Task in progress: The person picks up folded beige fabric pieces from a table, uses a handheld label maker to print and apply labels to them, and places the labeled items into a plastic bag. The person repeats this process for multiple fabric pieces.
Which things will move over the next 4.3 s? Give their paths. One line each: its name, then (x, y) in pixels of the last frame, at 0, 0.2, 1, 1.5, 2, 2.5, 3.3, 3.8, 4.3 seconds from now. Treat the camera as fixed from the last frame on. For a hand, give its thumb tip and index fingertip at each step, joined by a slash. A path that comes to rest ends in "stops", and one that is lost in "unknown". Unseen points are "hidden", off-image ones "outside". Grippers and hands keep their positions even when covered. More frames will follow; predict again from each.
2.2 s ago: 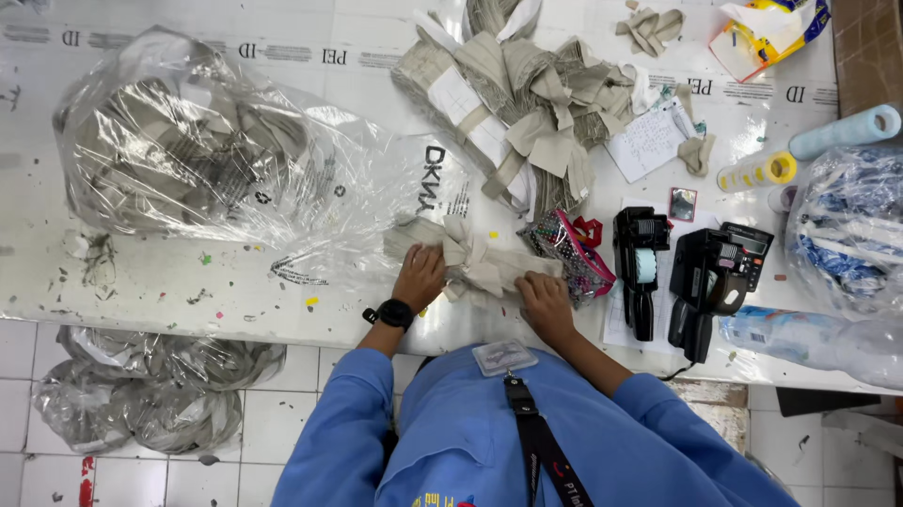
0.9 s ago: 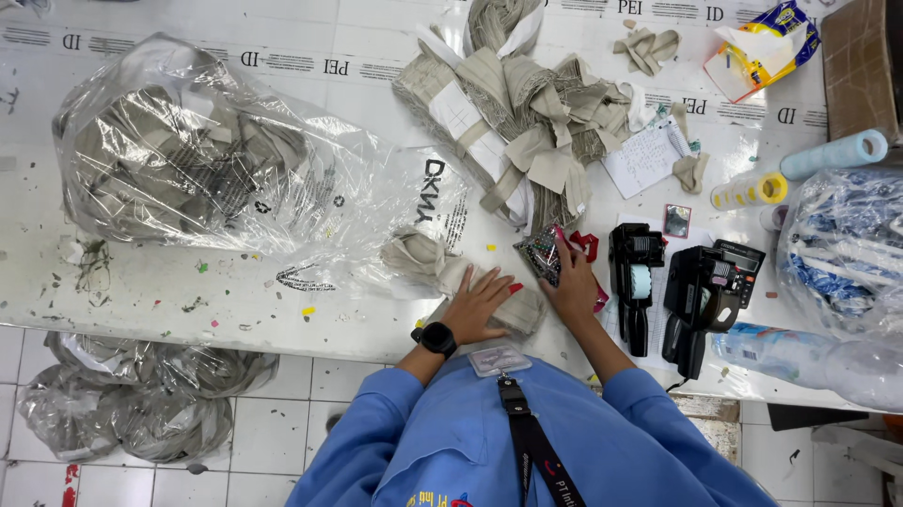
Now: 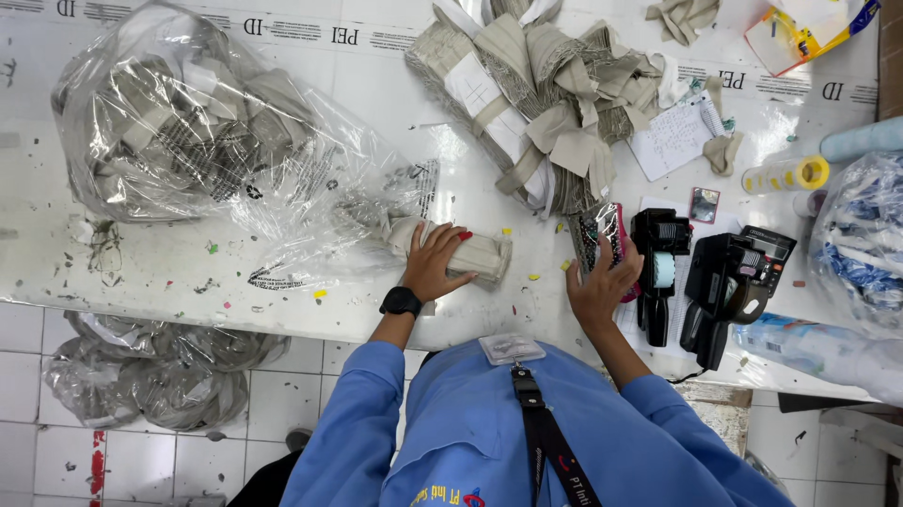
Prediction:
tied bundle of beige fabric strips: (440, 246) (442, 248) (455, 264) (472, 261) (463, 255) (463, 257) (466, 250) (471, 256) (473, 263)
left hand: (477, 275)/(467, 238) (470, 258)/(464, 239) (465, 282)/(451, 237) (454, 235)/(437, 242) (446, 255)/(394, 250) (496, 306)/(497, 290) (518, 298)/(530, 286) (538, 313)/(546, 301) (536, 306)/(541, 301)
right hand: (577, 260)/(601, 236) (567, 269)/(588, 245) (502, 245)/(484, 221) (494, 297)/(495, 267) (537, 271)/(534, 261) (553, 287)/(550, 279) (541, 294)/(535, 295) (717, 303)/(783, 323) (642, 291)/(676, 293)

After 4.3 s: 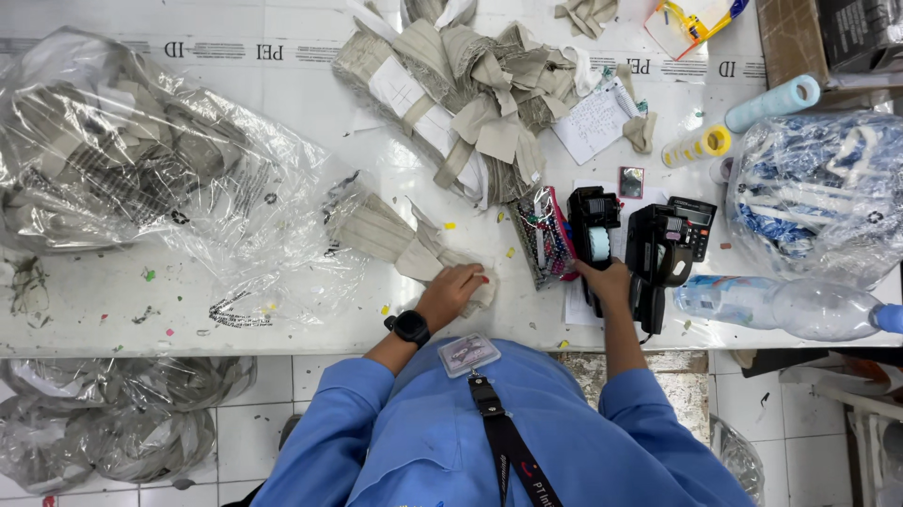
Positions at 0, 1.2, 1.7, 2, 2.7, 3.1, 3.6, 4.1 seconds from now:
black label gun with light blue label roll: (595, 242) (526, 328) (535, 334) (534, 334) (539, 290) stops
left hand: (477, 285)/(481, 280) (462, 288)/(459, 287) (463, 283)/(464, 283) (459, 283)/(459, 282) (464, 297)/(466, 290) (439, 280)/(444, 274) (441, 286)/(441, 280) (448, 299)/(451, 294)
right hand: (577, 260)/(611, 260) (525, 354)/(531, 335) (538, 365)/(545, 348) (552, 365)/(560, 349) (539, 321)/(559, 325) (539, 311)/(558, 281) (487, 338)/(479, 329) (473, 295)/(473, 292)

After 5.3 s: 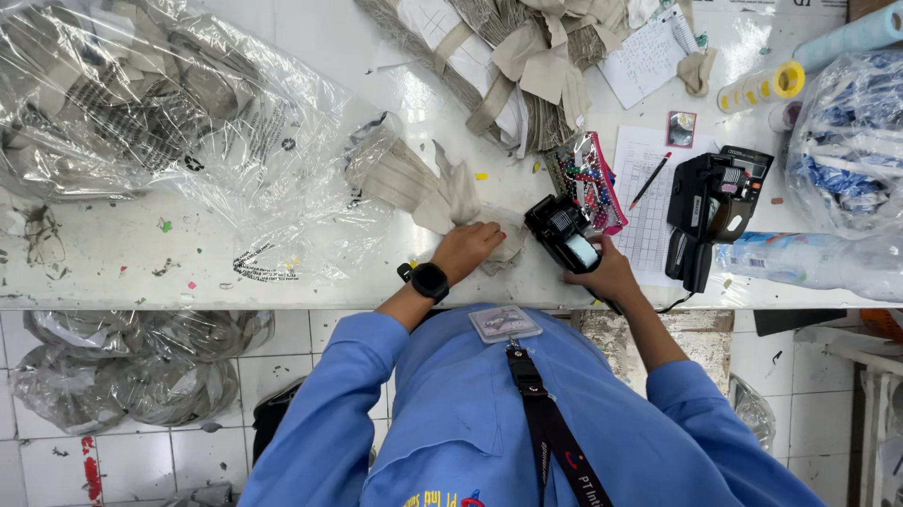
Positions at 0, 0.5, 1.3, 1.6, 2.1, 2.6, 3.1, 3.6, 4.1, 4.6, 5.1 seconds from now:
black label gun with light blue label roll: (570, 242) (568, 283) (563, 296) (561, 293) (565, 293) (550, 285) (566, 286) (563, 279) (549, 273) (561, 270) (553, 269)
right hand: (561, 279)/(590, 244) (576, 321)/(592, 311) (577, 326)/(586, 301) (572, 326)/(580, 300) (569, 322)/(571, 294) (562, 318)/(567, 294) (569, 315)/(574, 292) (570, 312)/(576, 289) (564, 308)/(569, 283) (570, 305)/(570, 282) (573, 303)/(575, 278)

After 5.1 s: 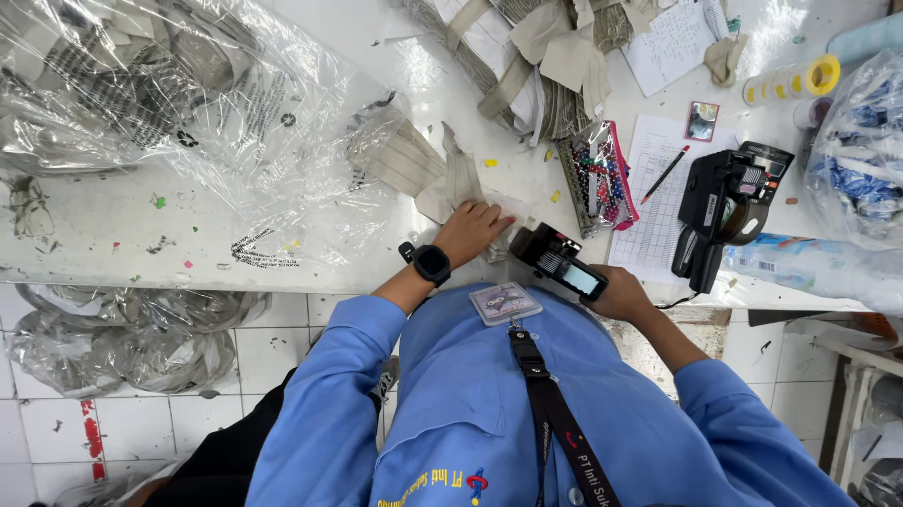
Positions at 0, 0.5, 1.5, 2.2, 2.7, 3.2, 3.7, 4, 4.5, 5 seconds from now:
black label gun with light blue label roll: (563, 265) (575, 262) (577, 265) (570, 267) (557, 261) (576, 260) (565, 261) (580, 262) (578, 245) (578, 243)
left hand: (500, 223)/(497, 225) (499, 222)/(501, 224) (497, 221)/(496, 224) (498, 219)/(494, 224) (498, 218)/(500, 217) (495, 223)/(495, 223) (490, 224)/(496, 223) (488, 227)/(499, 221) (486, 232)/(492, 229) (407, 183)/(418, 154)
right hand: (581, 300)/(584, 275) (581, 296)/(585, 282) (584, 297)/(588, 283) (579, 300)/(582, 279) (572, 297)/(576, 274) (587, 294)/(598, 290) (573, 298)/(580, 285) (595, 303)/(606, 297) (582, 284)/(602, 289) (585, 279)/(605, 285)

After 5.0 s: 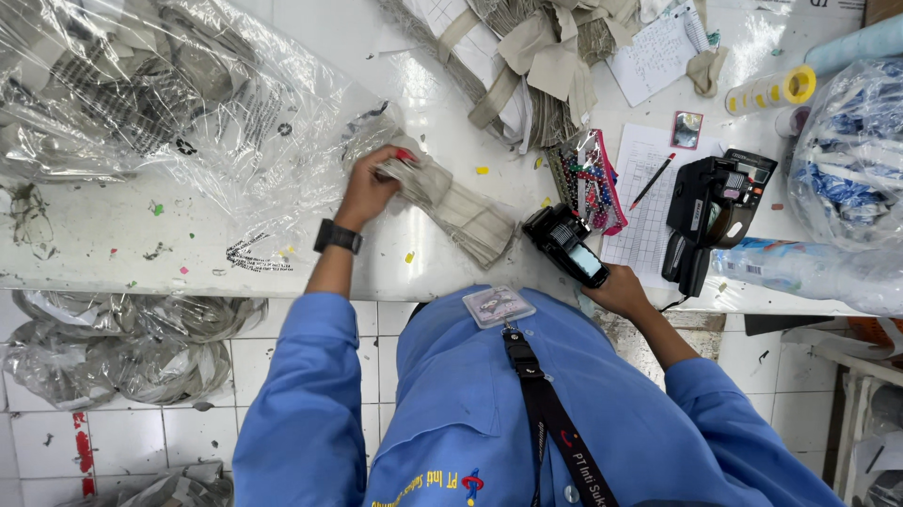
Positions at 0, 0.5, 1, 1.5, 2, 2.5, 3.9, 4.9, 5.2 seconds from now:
black label gun with light blue label roll: (571, 249) (583, 245) (562, 221) (560, 200) stops
large black label gun with wrist strap: (707, 215) (707, 215) (707, 215) (718, 216) (711, 214) (669, 241) (562, 277) (552, 276) (549, 275)
left hand: (403, 187)/(412, 159) (393, 165)/(408, 155) (402, 186)/(398, 149) (404, 178)/(376, 143) (472, 204)/(468, 171) (518, 262)/(517, 232) (482, 230)/(487, 234) (475, 235)/(488, 232) (476, 236)/(484, 235)
right hand: (578, 284)/(598, 290) (589, 288)/(608, 290) (562, 255)/(581, 253) (695, 217)/(771, 221) (685, 236)/(687, 247) (654, 294)/(686, 267) (575, 314)/(582, 291) (567, 309)/(563, 281) (566, 304)/(571, 290)

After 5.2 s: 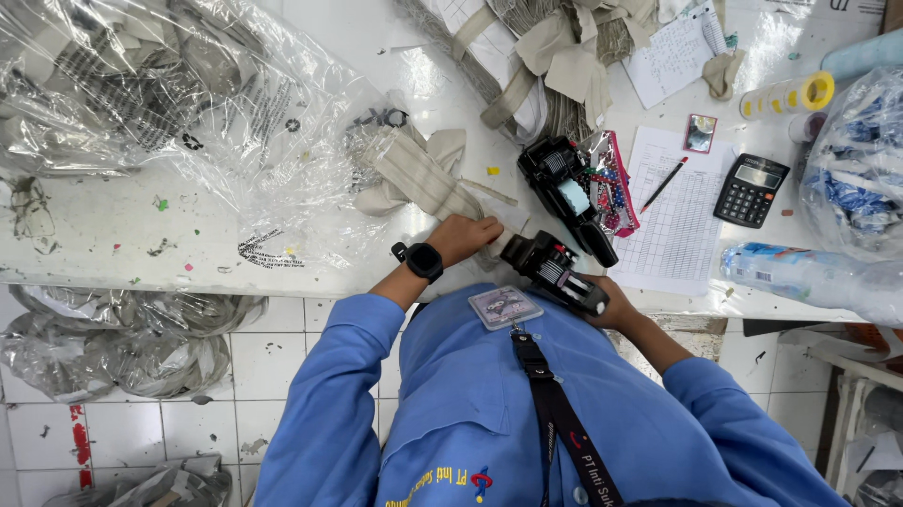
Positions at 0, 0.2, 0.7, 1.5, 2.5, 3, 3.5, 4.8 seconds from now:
right hand: (573, 302)/(579, 289) (583, 314)/(587, 289) (580, 311)/(583, 293) (569, 309)/(572, 294) (571, 311)/(575, 297) (567, 315)/(575, 301) (569, 312)/(571, 298) (557, 310)/(559, 294)

